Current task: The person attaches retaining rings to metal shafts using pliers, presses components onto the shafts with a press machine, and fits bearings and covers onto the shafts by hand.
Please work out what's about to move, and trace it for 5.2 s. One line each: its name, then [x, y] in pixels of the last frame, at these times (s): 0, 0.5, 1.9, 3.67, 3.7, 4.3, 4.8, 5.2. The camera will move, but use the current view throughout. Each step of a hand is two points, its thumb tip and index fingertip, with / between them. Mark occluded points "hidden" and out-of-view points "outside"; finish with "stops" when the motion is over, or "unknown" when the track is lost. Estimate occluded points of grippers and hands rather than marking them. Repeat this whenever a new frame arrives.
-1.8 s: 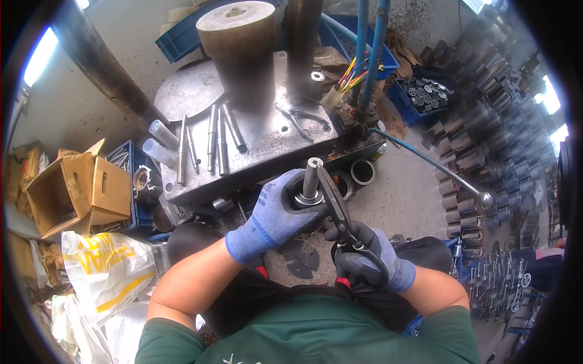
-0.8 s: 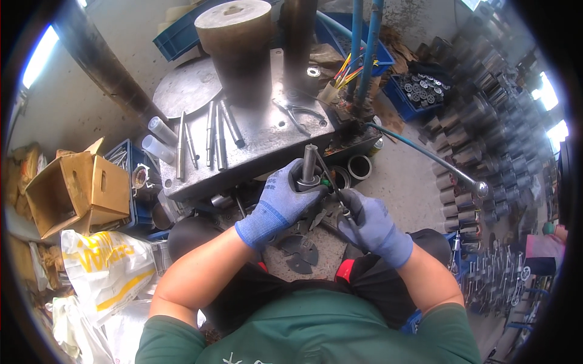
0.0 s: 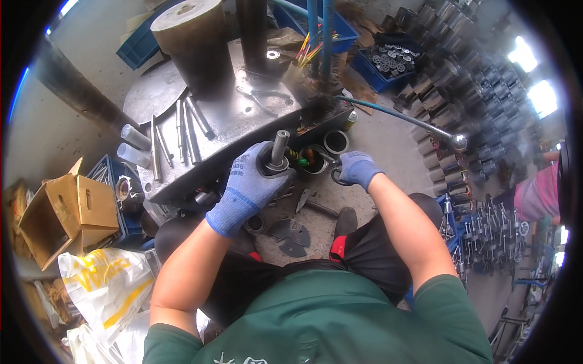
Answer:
metal rotor shaft with bearing: [274, 161] [271, 165] [295, 164] [299, 148] [299, 146] [323, 165] [482, 236] [427, 286]
left hand: [293, 174]/[281, 151] [290, 175]/[283, 151] [309, 183]/[305, 161] [305, 161]/[296, 127] [305, 161]/[295, 127] [301, 159]/[293, 123] [292, 148]/[297, 130] [281, 200]/[285, 193]
right hand: [342, 172]/[346, 167] [324, 156]/[322, 151] [345, 122]/[344, 110] [314, 135]/[302, 133] [313, 138]/[303, 136] [314, 135]/[283, 145] [464, 210]/[452, 198] [411, 273]/[407, 268]

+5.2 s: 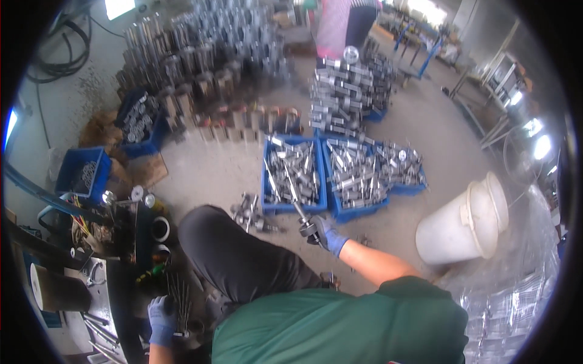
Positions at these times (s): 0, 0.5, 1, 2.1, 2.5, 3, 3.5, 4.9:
metal rotor shaft with bearing: [308, 227] [329, 261] [327, 270] [361, 254] [360, 252] stops
left hand: [174, 305]/[171, 299] [176, 313]/[171, 304] [181, 319]/[175, 308] [177, 320]/[171, 305] [179, 316]/[171, 301] [184, 316]/[175, 304] [185, 314]/[178, 304] [184, 322]/[176, 315]
right hand: [310, 219]/[302, 220] [328, 258]/[320, 263] [322, 266]/[318, 269] [362, 253]/[365, 256] [359, 262]/[359, 252] [352, 258]/[351, 256] [331, 248]/[329, 249] [258, 226]/[249, 217]

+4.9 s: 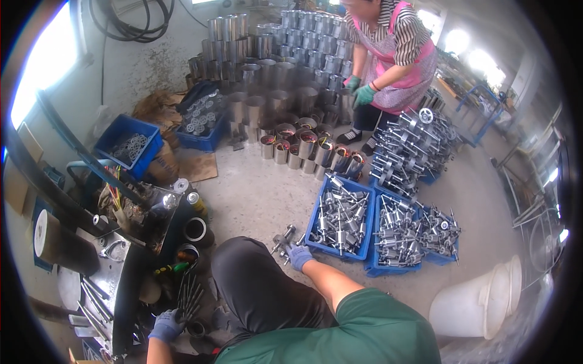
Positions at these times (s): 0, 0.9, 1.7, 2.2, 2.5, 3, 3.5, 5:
metal rotor shaft with end bearing: [282, 240] [282, 240] [282, 240] [282, 240] [282, 240] [267, 258] [274, 243] [278, 241]
left hand: [186, 321]/[180, 312] [187, 324]/[180, 312] [188, 331]/[180, 321] [186, 334]/[178, 322] [188, 333]/[181, 321] [191, 333]/[183, 321] [193, 323]/[185, 311] [186, 337]/[178, 327]
right hand: [291, 255]/[285, 244] [305, 270]/[309, 252] [296, 258]/[290, 258] [283, 269]/[279, 271] [269, 274]/[278, 271] [277, 264]/[278, 265] [273, 247]/[278, 247] [273, 249]/[273, 250]

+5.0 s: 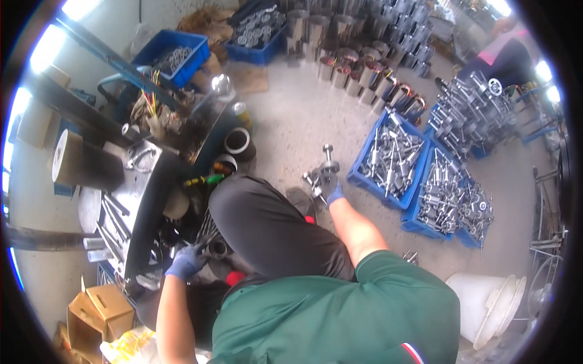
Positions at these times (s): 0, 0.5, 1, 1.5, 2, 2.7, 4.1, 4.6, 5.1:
metal rotor shaft with end bearing: [330, 168] [325, 167] [332, 186] [363, 169] [166, 212] [144, 218] [148, 225] [139, 218] [126, 230]
left hand: [208, 257]/[202, 245] [208, 258]/[204, 245] [211, 250]/[206, 237] [221, 228]/[217, 205] [161, 197]/[156, 188] [197, 205]/[181, 188] [193, 211]/[176, 196] [177, 204]/[160, 186] [176, 196]/[155, 178]
right hand: [320, 176]/[319, 177] [320, 175]/[328, 175] [338, 197]/[330, 197] [372, 184]/[357, 171] [201, 210]/[199, 207] [196, 192]/[187, 183] [198, 184]/[198, 208] [196, 147]/[184, 179] [196, 186]/[188, 186]

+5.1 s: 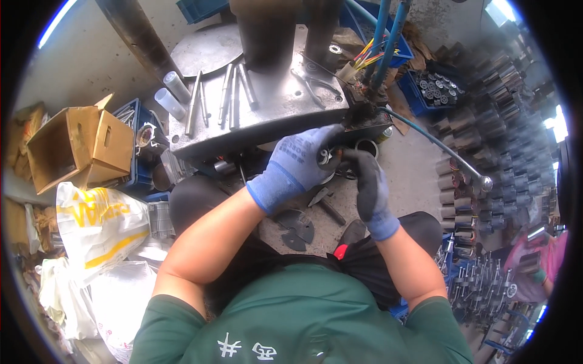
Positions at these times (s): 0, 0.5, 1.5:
metal rotor shaft with end bearing: [325, 158] [312, 157] [324, 174]
left hand: [338, 158]/[342, 125] [326, 158]/[330, 125] [330, 148]/[331, 123]
right hand: [356, 168]/[344, 157] [353, 159]/[338, 158] [343, 146]/[313, 149]

